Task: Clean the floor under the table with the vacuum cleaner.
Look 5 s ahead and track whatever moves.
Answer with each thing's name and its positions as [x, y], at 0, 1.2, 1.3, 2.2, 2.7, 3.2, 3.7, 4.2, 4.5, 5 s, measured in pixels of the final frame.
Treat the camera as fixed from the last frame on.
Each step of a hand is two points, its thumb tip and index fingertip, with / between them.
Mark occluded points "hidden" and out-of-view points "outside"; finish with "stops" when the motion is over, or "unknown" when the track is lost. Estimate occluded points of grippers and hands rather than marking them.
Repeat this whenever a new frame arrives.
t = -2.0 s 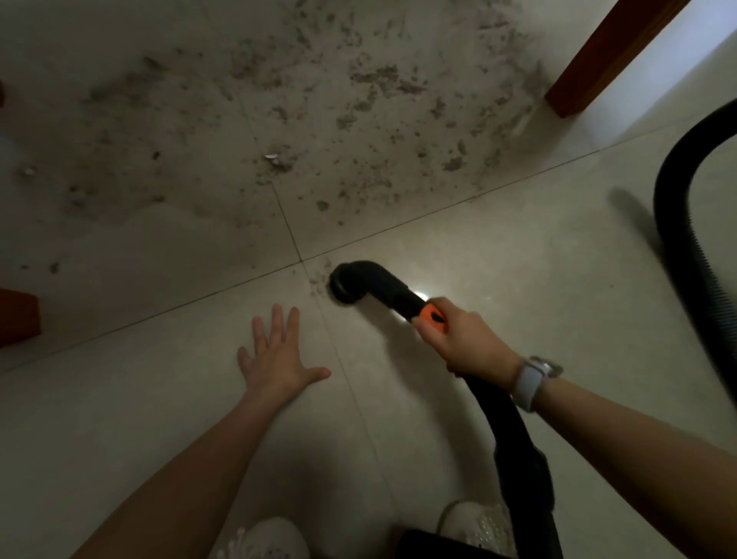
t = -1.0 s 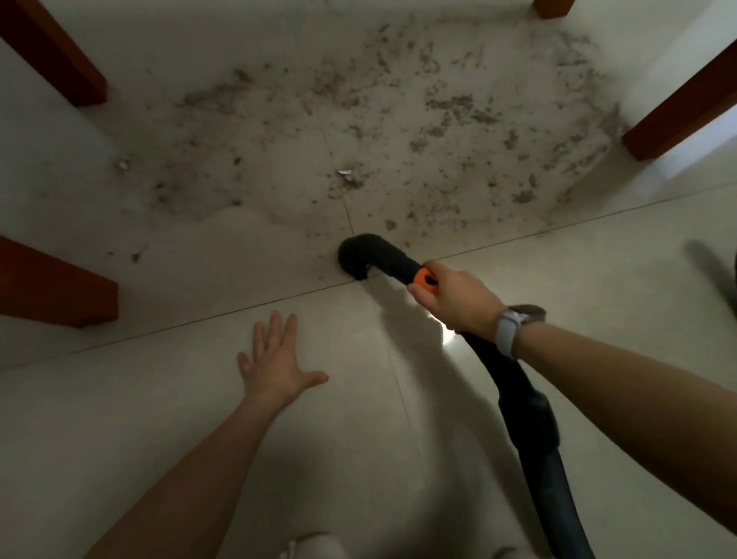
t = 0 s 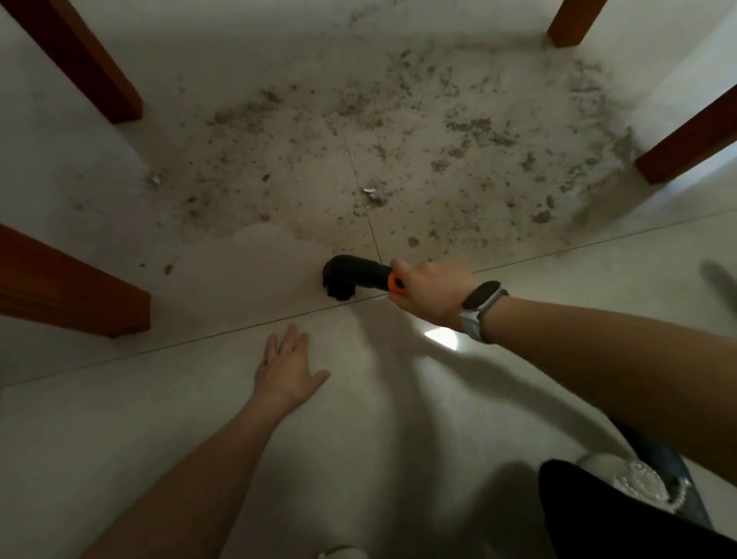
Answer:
black vacuum hose handle with orange slider and brush nozzle: [397, 282] [391, 282] [411, 296] [335, 311] [375, 304] [398, 278] [406, 263] [409, 258] [411, 226] [419, 276]
left hand: [327, 367]/[303, 328] [315, 323]/[298, 323] [339, 307]/[339, 318] [314, 278]/[306, 274] [360, 271]/[343, 266] [385, 249]/[365, 246] [396, 234]/[375, 234] [402, 230]/[381, 229] [406, 196]/[382, 196] [413, 248]/[394, 247]
right hand: [389, 280]/[398, 266] [395, 296]/[395, 292] [417, 320]/[424, 320] [406, 382]/[403, 352] [443, 383]/[437, 349] [443, 341]/[451, 332] [440, 315]/[452, 318] [440, 301]/[446, 307] [434, 264]/[445, 275] [455, 323]/[461, 326]

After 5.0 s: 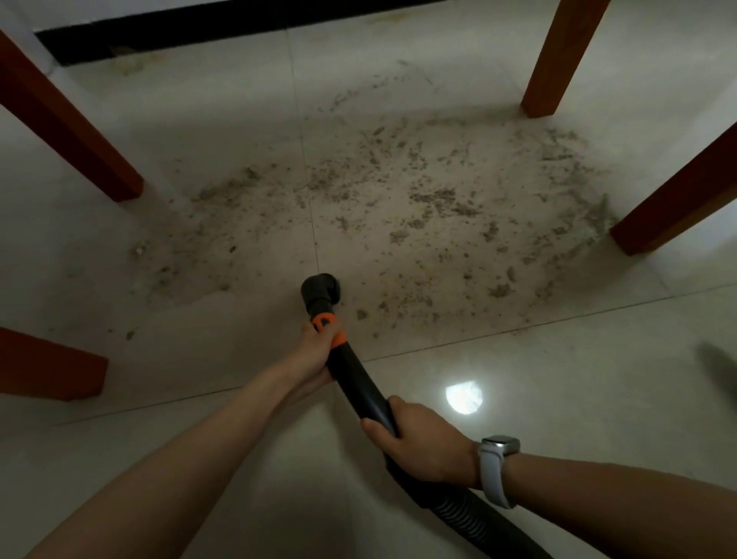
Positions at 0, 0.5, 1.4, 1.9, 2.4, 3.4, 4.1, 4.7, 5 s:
black vacuum hose handle with orange slider and brush nozzle: [342, 358] [396, 413] [378, 421] [362, 358] [391, 356] [449, 407] [441, 367] [410, 325] [430, 337]
left hand: [343, 327]/[332, 322] [389, 375]/[374, 366] [363, 386]/[355, 382] [347, 321]/[330, 321] [373, 309]/[362, 317] [434, 356]/[434, 373] [427, 319]/[411, 330] [400, 275]/[394, 289] [418, 286]/[408, 296]
right hand: [360, 417]/[380, 417] [428, 484]/[445, 482] [421, 473]/[441, 458] [372, 393]/[391, 393] [391, 377]/[408, 379] [440, 416]/[460, 423] [428, 369]/[444, 382] [414, 360]/[429, 367] [436, 370]/[448, 381]

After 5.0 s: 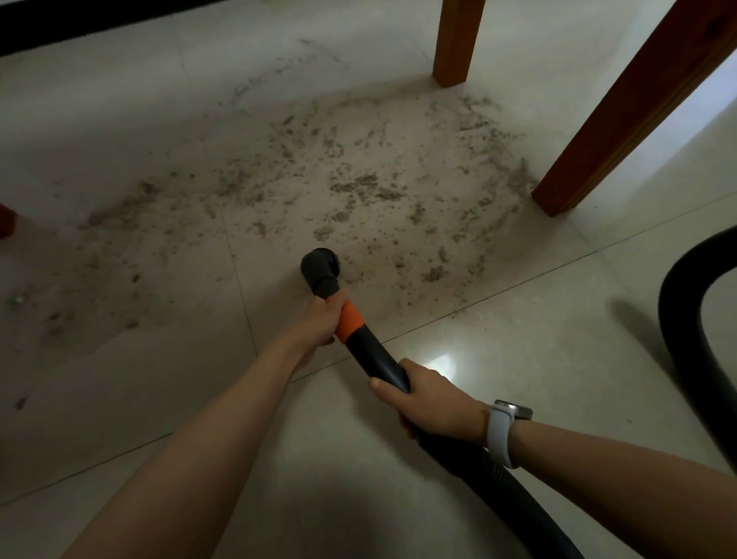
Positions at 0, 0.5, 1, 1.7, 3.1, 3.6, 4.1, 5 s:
black vacuum hose handle with orange slider and brush nozzle: [362, 341] [414, 387] [438, 402] [470, 420] outside outside [672, 466] [590, 303]
left hand: [343, 287]/[337, 298] [393, 326]/[381, 336] [417, 334]/[411, 349] [451, 358]/[448, 366] [496, 465]/[492, 394] [489, 472]/[488, 404] [444, 434]/[428, 367] [396, 376]/[373, 317]
right hand: [367, 380]/[384, 386] [424, 433]/[444, 440] [450, 444]/[460, 443] [462, 427]/[474, 430] [711, 538]/[720, 548] outside [642, 448]/[650, 464] [565, 301]/[580, 297]

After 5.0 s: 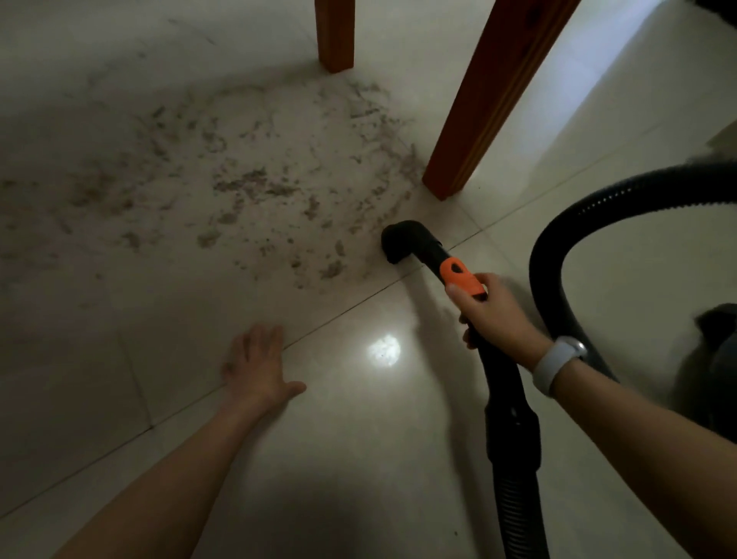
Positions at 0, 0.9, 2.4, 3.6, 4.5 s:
black vacuum hose handle with orange slider and brush nozzle: [466, 284] [463, 229] [453, 269] [433, 242] [412, 295]
right hand: [444, 285]/[460, 279] [462, 252]/[469, 258] [451, 295]/[457, 297] [437, 267]/[442, 264] [416, 321]/[421, 311]

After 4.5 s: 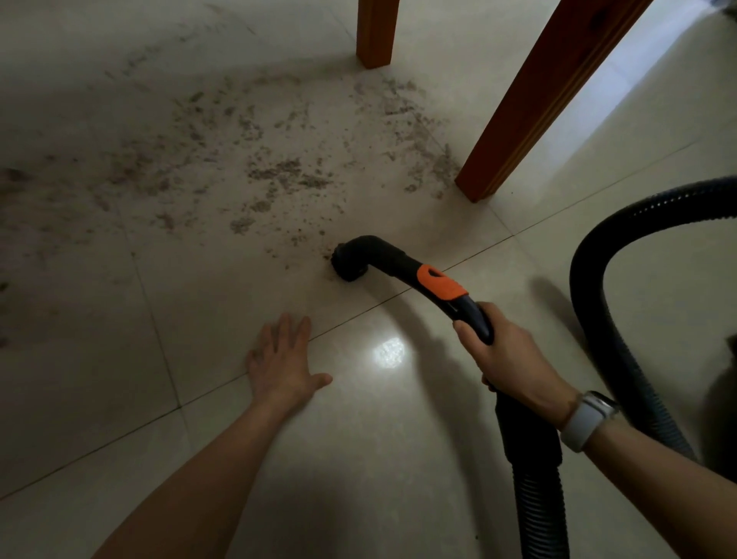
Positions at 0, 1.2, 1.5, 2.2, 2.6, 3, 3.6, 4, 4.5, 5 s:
black vacuum hose handle with orange slider and brush nozzle: [450, 294] [386, 183] [401, 193] [437, 268] [420, 305] [402, 249] [373, 174] [341, 163] [349, 184] [376, 216]
left hand: [329, 371]/[303, 312] [331, 370]/[304, 311] [331, 370]/[304, 312] [327, 373]/[302, 316] [308, 395]/[285, 336] [288, 397]/[260, 335] [290, 400]/[260, 321] stops
right hand: [454, 321]/[458, 310] [385, 201]/[396, 209] [403, 213]/[413, 220] [443, 294]/[447, 288] [422, 335]/[430, 324] [402, 273]/[415, 273] [374, 193]/[389, 199] [343, 180]/[356, 189] [354, 203]/[371, 204] [383, 240]/[394, 233]

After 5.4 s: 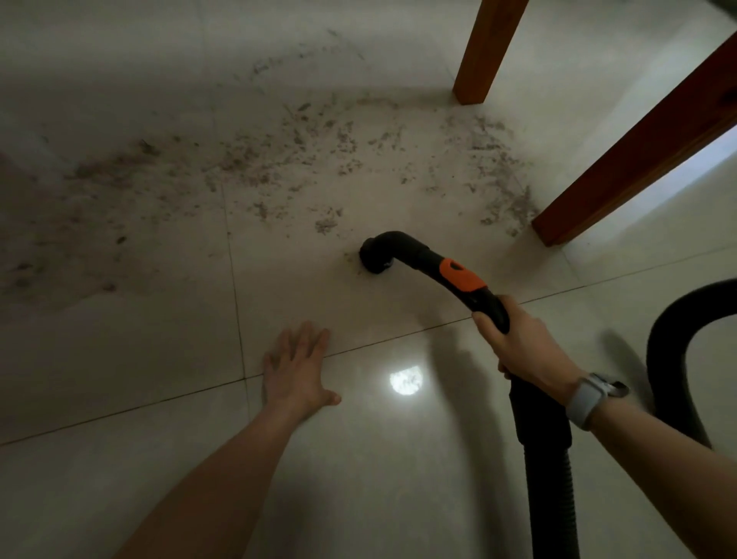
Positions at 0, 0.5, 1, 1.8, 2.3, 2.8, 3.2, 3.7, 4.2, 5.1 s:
black vacuum hose handle with orange slider and brush nozzle: [470, 285] [436, 270] [409, 217] [439, 264] [385, 216] [337, 197] [205, 308] [197, 344] [183, 372] outside
left hand: [340, 393]/[323, 325] [326, 392]/[319, 345] [319, 405]/[303, 335] [318, 403]/[303, 335] [318, 404]/[303, 336] [288, 322]/[293, 321] [191, 260]/[195, 271] [199, 287]/[197, 294] [174, 340]/[173, 332] outside
right hand: [473, 311]/[479, 304] [438, 297]/[456, 292] [407, 236]/[421, 243] [446, 287]/[454, 284] [386, 234]/[404, 235] [345, 223]/[368, 207] [200, 368]/[229, 295] [243, 499]/[268, 401] [337, 439]/[319, 388] [4, 500]/[17, 474]

